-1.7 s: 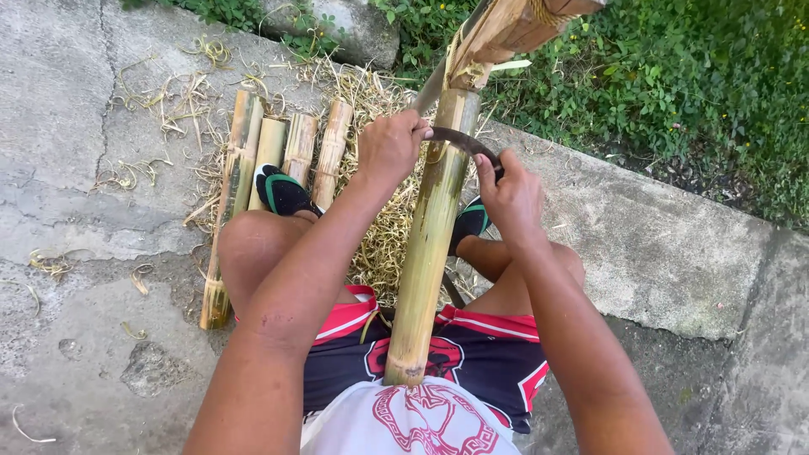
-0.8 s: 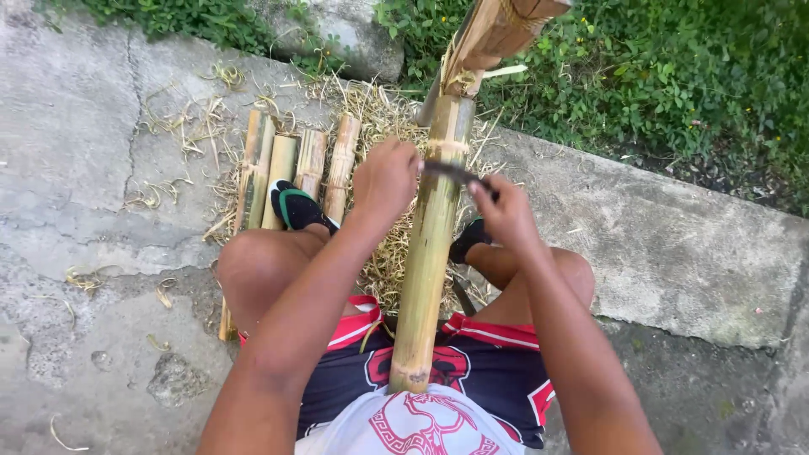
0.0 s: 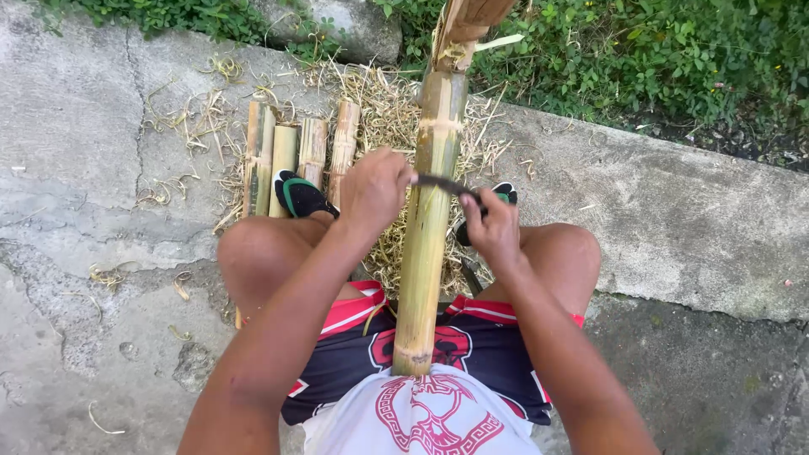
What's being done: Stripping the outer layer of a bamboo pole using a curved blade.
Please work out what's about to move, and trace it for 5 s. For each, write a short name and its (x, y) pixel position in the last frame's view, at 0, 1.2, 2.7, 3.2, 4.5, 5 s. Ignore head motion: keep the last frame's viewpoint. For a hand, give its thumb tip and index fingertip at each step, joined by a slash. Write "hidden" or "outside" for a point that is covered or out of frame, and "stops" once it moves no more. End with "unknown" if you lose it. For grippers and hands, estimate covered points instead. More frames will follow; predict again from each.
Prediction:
curved metal blade: (445, 185) (434, 276) (434, 146) (420, 250) (436, 135) (439, 118)
left hand: (412, 170)/(399, 180) (395, 260)/(392, 265) (398, 140)/(391, 148) (384, 233)/(376, 234) (393, 126)/(391, 137) (403, 110)/(395, 114)
right hand: (465, 196)/(476, 214) (455, 285)/(465, 290) (446, 160)/(462, 173) (442, 252)/(457, 257) (452, 147)/(465, 160) (457, 126)/(471, 144)

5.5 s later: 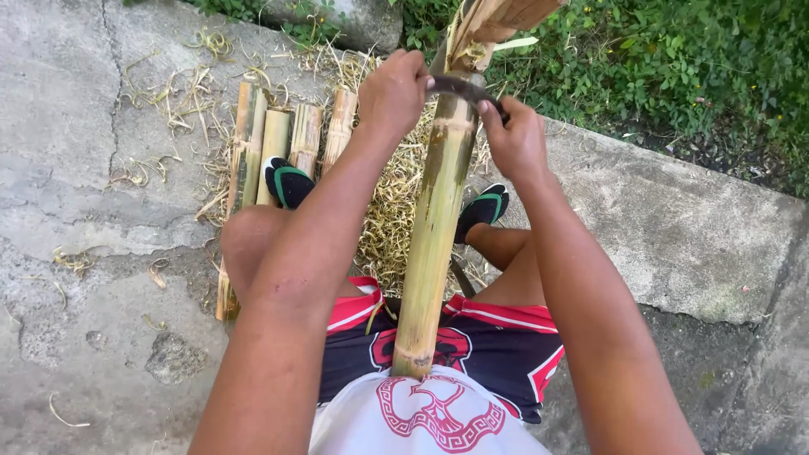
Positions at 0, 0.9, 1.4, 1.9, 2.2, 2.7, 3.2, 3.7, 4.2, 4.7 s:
curved metal blade: (464, 88) (446, 215) (478, 108) (473, 109) (467, 159) (462, 139) (449, 226) (454, 130) (457, 133) (470, 95)
left hand: (426, 78)/(417, 81) (410, 201)/(406, 205) (451, 96)/(442, 91) (446, 99)/(437, 92) (441, 146)/(428, 144) (432, 128)/(420, 129) (415, 221)/(404, 221) (421, 112)/(406, 113) (424, 127)/(408, 126) (429, 93)/(423, 96)
right hand: (483, 103)/(495, 124) (469, 227)/(479, 237) (490, 124)/(489, 137) (488, 125)/(486, 138) (477, 174)/(478, 189) (476, 153)/(483, 166) (464, 234)/(467, 243) (469, 140)/(480, 151) (473, 144)/(485, 162) (488, 107)/(494, 123)

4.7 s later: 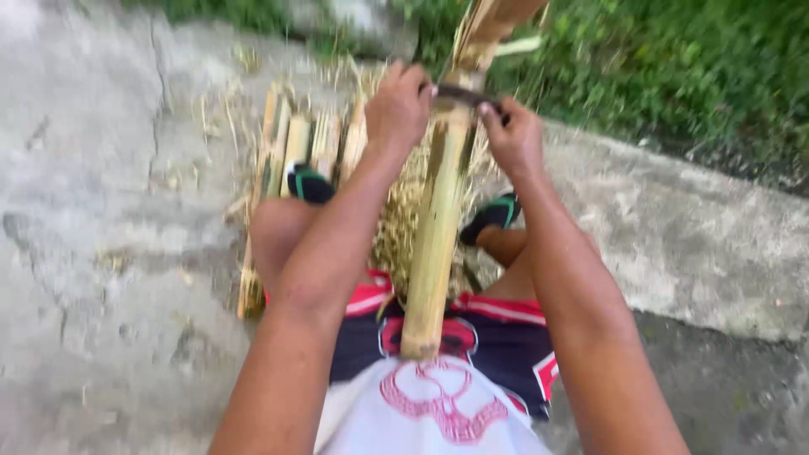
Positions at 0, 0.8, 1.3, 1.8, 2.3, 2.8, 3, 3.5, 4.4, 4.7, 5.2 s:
curved metal blade: (465, 96) (456, 177) (456, 137) (439, 285) (467, 114) (456, 151) (464, 107) (467, 100) (461, 139) (443, 242) (453, 124)
long thick bamboo pole: (440, 215) (440, 215) (440, 215) (440, 215) (435, 218) (439, 231) (437, 220) stops
left hand: (426, 95)/(420, 98) (414, 176)/(408, 178) (421, 131)/(409, 135) (404, 292)/(396, 292) (458, 217)/(425, 192) (442, 210)/(428, 202) (436, 118)/(425, 91) (435, 91)/(427, 100) (432, 126)/(424, 131) (404, 221)/(406, 229) (420, 120)/(414, 125)
right hand: (482, 107)/(489, 123) (468, 189)/(470, 196) (473, 147)/(483, 159) (456, 289)/(467, 296) (496, 146)/(491, 164) (481, 167)/(484, 183) (483, 122)/(486, 138) (483, 110)/(494, 127) (475, 152)/(484, 168) (459, 248)/(468, 254) (468, 133)/(483, 147)

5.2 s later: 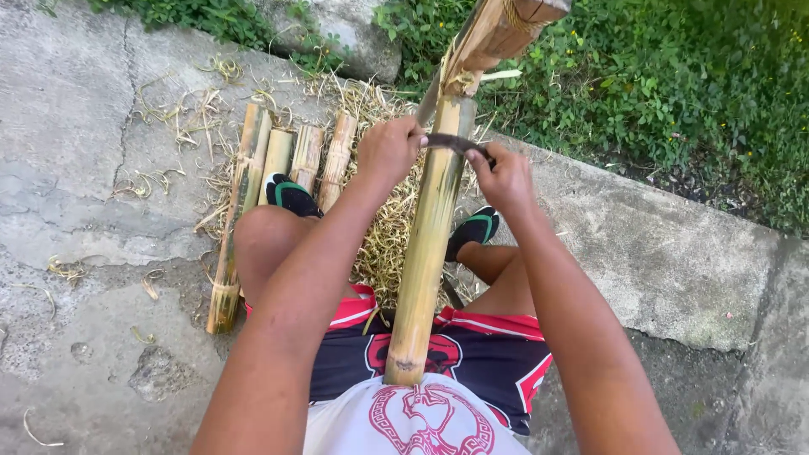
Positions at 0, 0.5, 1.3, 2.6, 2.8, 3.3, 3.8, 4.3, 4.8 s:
curved metal blade: (455, 143) (434, 265) (452, 219) (473, 140) (474, 135) (452, 242) (471, 143) (449, 258) (467, 142)
left hand: (423, 137)/(416, 142) (402, 270)/(396, 271) (424, 205)/(412, 218) (447, 131)/(438, 137) (449, 123)/(440, 125) (424, 239)/(420, 241) (447, 129)/(435, 131) (422, 255)/(409, 260) (438, 132)/(426, 134)
right hand: (469, 152)/(482, 166) (453, 264)/(460, 267) (469, 229)/(478, 240) (489, 153)/(490, 166) (485, 148)/(488, 164) (468, 255)/(469, 266) (482, 156)/(486, 170) (468, 257)/(473, 267) (479, 155)/(486, 169)

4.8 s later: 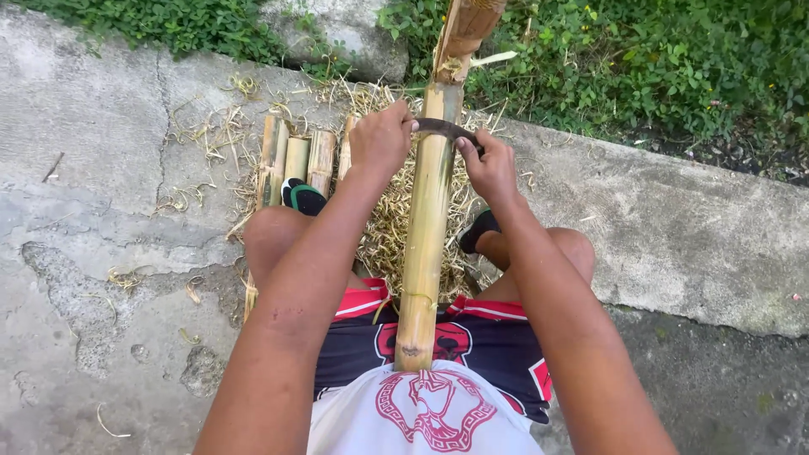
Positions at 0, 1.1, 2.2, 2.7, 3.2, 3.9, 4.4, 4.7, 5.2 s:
curved metal blade: (446, 129) (449, 136) (444, 168) (443, 165) (446, 206) (442, 154) (448, 141) (442, 84) (434, 177)
left hand: (415, 122)/(405, 126) (421, 116)/(413, 118) (415, 153)/(403, 161) (412, 156)/(407, 160) (416, 197)/(407, 199) (412, 145)/(401, 155) (415, 137)/(408, 142) (410, 82)/(401, 83) (392, 172)/(395, 176)
right hand: (459, 141)/(470, 155) (460, 149)/(463, 163) (458, 178)/(467, 194) (457, 175)/(462, 189) (459, 216)/(459, 225) (456, 165)/(463, 181) (463, 149)/(470, 162) (455, 90)/(475, 102) (452, 170)/(463, 183)

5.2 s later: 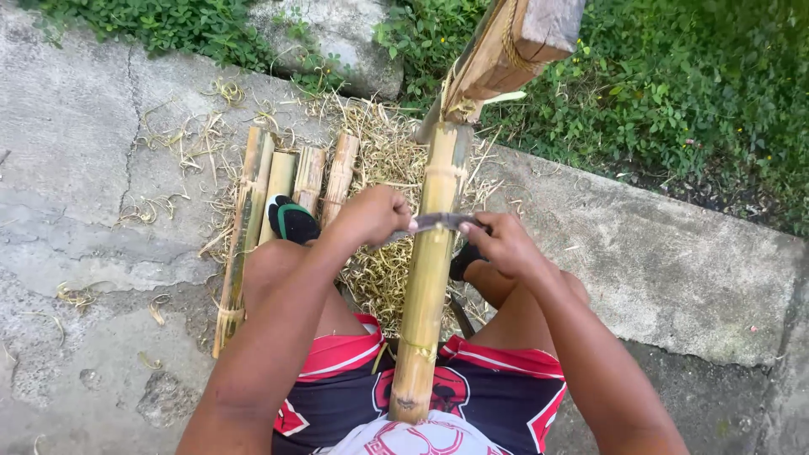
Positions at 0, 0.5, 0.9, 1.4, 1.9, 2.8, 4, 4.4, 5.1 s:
curved metal blade: (446, 220) (453, 124) (451, 174) (465, 111) (446, 206) (455, 199) (454, 195) (451, 175) (473, 111)
long thick bamboo pole: (429, 272) (429, 272) (429, 272) (429, 272) (429, 272) (429, 272) (429, 272) (441, 254) (441, 251)
left hand: (403, 213)/(406, 217) (423, 125)/(410, 128) (414, 171)/(410, 173) (436, 107)/(424, 106) (412, 198)/(409, 203) (425, 188)/(410, 196) (437, 225)/(419, 222) (466, 268)/(456, 241) (445, 106)/(437, 106)
right hand: (466, 214)/(475, 226) (470, 134)/(485, 150) (468, 182)/(478, 196) (481, 124)/(490, 142) (468, 215)/(475, 226) (475, 211)/(477, 224) (479, 209)/(475, 214) (475, 195)/(480, 207) (491, 119)/(502, 134)

